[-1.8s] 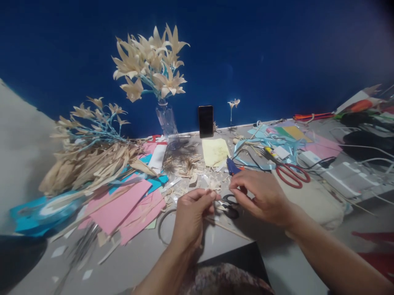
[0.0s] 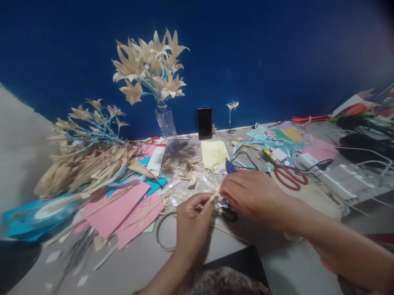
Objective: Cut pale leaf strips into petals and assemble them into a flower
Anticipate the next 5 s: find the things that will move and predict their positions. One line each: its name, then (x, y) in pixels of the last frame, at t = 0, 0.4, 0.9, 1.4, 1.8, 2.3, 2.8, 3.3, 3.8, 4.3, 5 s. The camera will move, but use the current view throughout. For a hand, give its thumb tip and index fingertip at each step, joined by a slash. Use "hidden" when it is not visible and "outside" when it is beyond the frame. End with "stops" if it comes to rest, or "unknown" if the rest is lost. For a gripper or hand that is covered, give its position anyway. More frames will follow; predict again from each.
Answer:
small pale leaf flower: (215, 196) (214, 195) (199, 191) (203, 191) (203, 191) (199, 192) (208, 202) (209, 203) (201, 188) (199, 188) (203, 189)
left hand: (216, 198)/(219, 203) (212, 200)/(217, 203) (201, 194)/(205, 195) (204, 195)/(205, 199) (206, 198)/(204, 200) (204, 197)/(205, 200) (207, 203)/(211, 208) (208, 204)/(213, 208) (204, 194)/(201, 197) (203, 190)/(203, 196) (204, 193)/(205, 197)
right hand: (228, 195)/(228, 198) (223, 197)/(224, 199) (222, 192)/(220, 195) (213, 196)/(209, 197) (211, 199)/(207, 198) (205, 172)/(205, 179) (202, 193)/(210, 197) (204, 181)/(207, 190) (205, 178)/(210, 187) (200, 188)/(203, 188) (204, 179)/(200, 178)

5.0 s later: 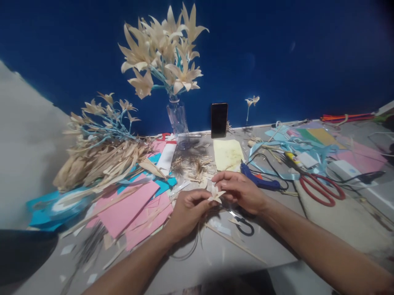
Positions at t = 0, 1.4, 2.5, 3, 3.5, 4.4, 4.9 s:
small pale leaf flower: (215, 196) (210, 188) (203, 192) (164, 168) (172, 181) (198, 189) (201, 193)
left hand: (217, 201)/(218, 204) (210, 194)/(208, 194) (209, 200)/(211, 199) (173, 179)/(170, 176) (180, 201)/(173, 196) (200, 194)/(194, 195) (204, 198)/(204, 199)
right hand: (218, 185)/(213, 183) (219, 179)/(218, 180) (214, 204)/(219, 212) unknown

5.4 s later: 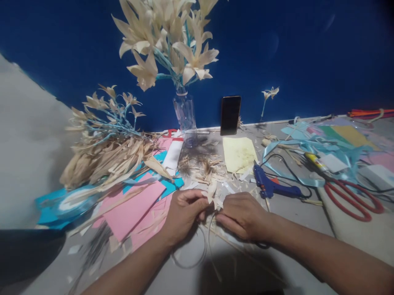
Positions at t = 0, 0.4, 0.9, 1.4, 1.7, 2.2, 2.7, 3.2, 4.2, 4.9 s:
small pale leaf flower: (212, 196) (216, 201) (218, 202) (218, 202) (218, 202) (217, 201) (216, 200) (218, 204) (209, 198) (213, 201)
blue hot glue gun: (268, 184) (268, 184) (268, 184) (268, 184) (268, 184) (268, 184) (268, 184) (268, 184) (265, 182) (282, 237)
left hand: (212, 199)/(210, 206) (217, 203)/(214, 212) (217, 206)/(215, 214) (216, 205)/(216, 216) (216, 205)/(217, 219) (215, 202)/(215, 213) (215, 202)/(215, 212) (219, 206)/(220, 215) (216, 201)/(216, 206) (220, 203)/(219, 208)
right hand: (218, 216)/(228, 225) (222, 204)/(225, 208) (224, 202)/(227, 207) (223, 203)/(226, 207) (220, 205)/(225, 208) (221, 203)/(223, 206) (222, 204)/(224, 205) (222, 205)/(224, 206) (283, 193)/(276, 185) (276, 239)/(270, 230)

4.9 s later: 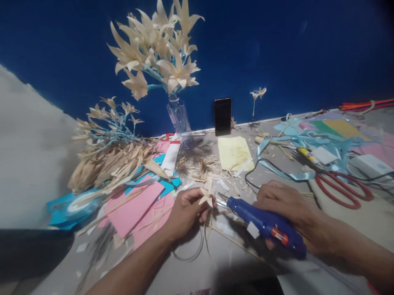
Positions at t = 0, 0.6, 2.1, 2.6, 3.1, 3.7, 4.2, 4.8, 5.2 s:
small pale leaf flower: (207, 197) (209, 200) (208, 200) (212, 203) (216, 204) (216, 204) (217, 202) stops
blue hot glue gun: (266, 224) (258, 223) (256, 222) (260, 182) (261, 178) stops
left hand: (212, 197)/(213, 204) (216, 205)/(216, 210) (216, 206)/(215, 210) (216, 204)/(216, 212) (210, 202)/(217, 207) (212, 204)/(219, 212) (213, 203)/(216, 207) (214, 204)/(215, 208) (214, 204)/(212, 208)
right hand: (263, 227)/(258, 219) (251, 235)/(252, 222) (252, 243)/(258, 223) (267, 185)/(265, 180) (229, 220)/(225, 216) (222, 212)/(222, 212) (224, 211)/(222, 211) (221, 202)/(222, 204) (225, 195)/(224, 199)

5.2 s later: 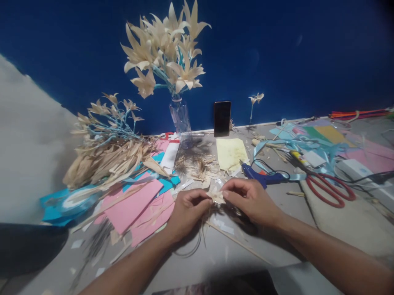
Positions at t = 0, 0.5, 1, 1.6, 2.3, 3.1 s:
small pale leaf flower: (216, 197) (212, 192) (211, 191) (214, 194) (213, 191) (212, 195)
right hand: (224, 193)/(222, 197) (220, 191)/(222, 198) (221, 191)/(222, 198) (218, 199)/(215, 199) (220, 199)/(212, 197) (221, 196)/(219, 198)

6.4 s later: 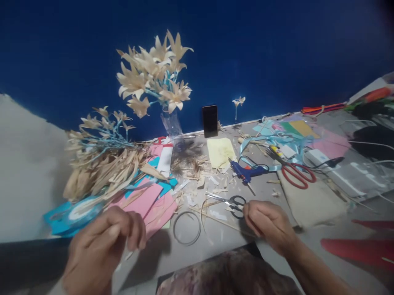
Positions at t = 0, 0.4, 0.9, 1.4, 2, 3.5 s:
right hand: (248, 210)/(260, 236) (227, 198)/(228, 206) (222, 191)/(222, 196) (222, 197)/(229, 213) (220, 199)/(222, 208) (203, 206)/(199, 203)

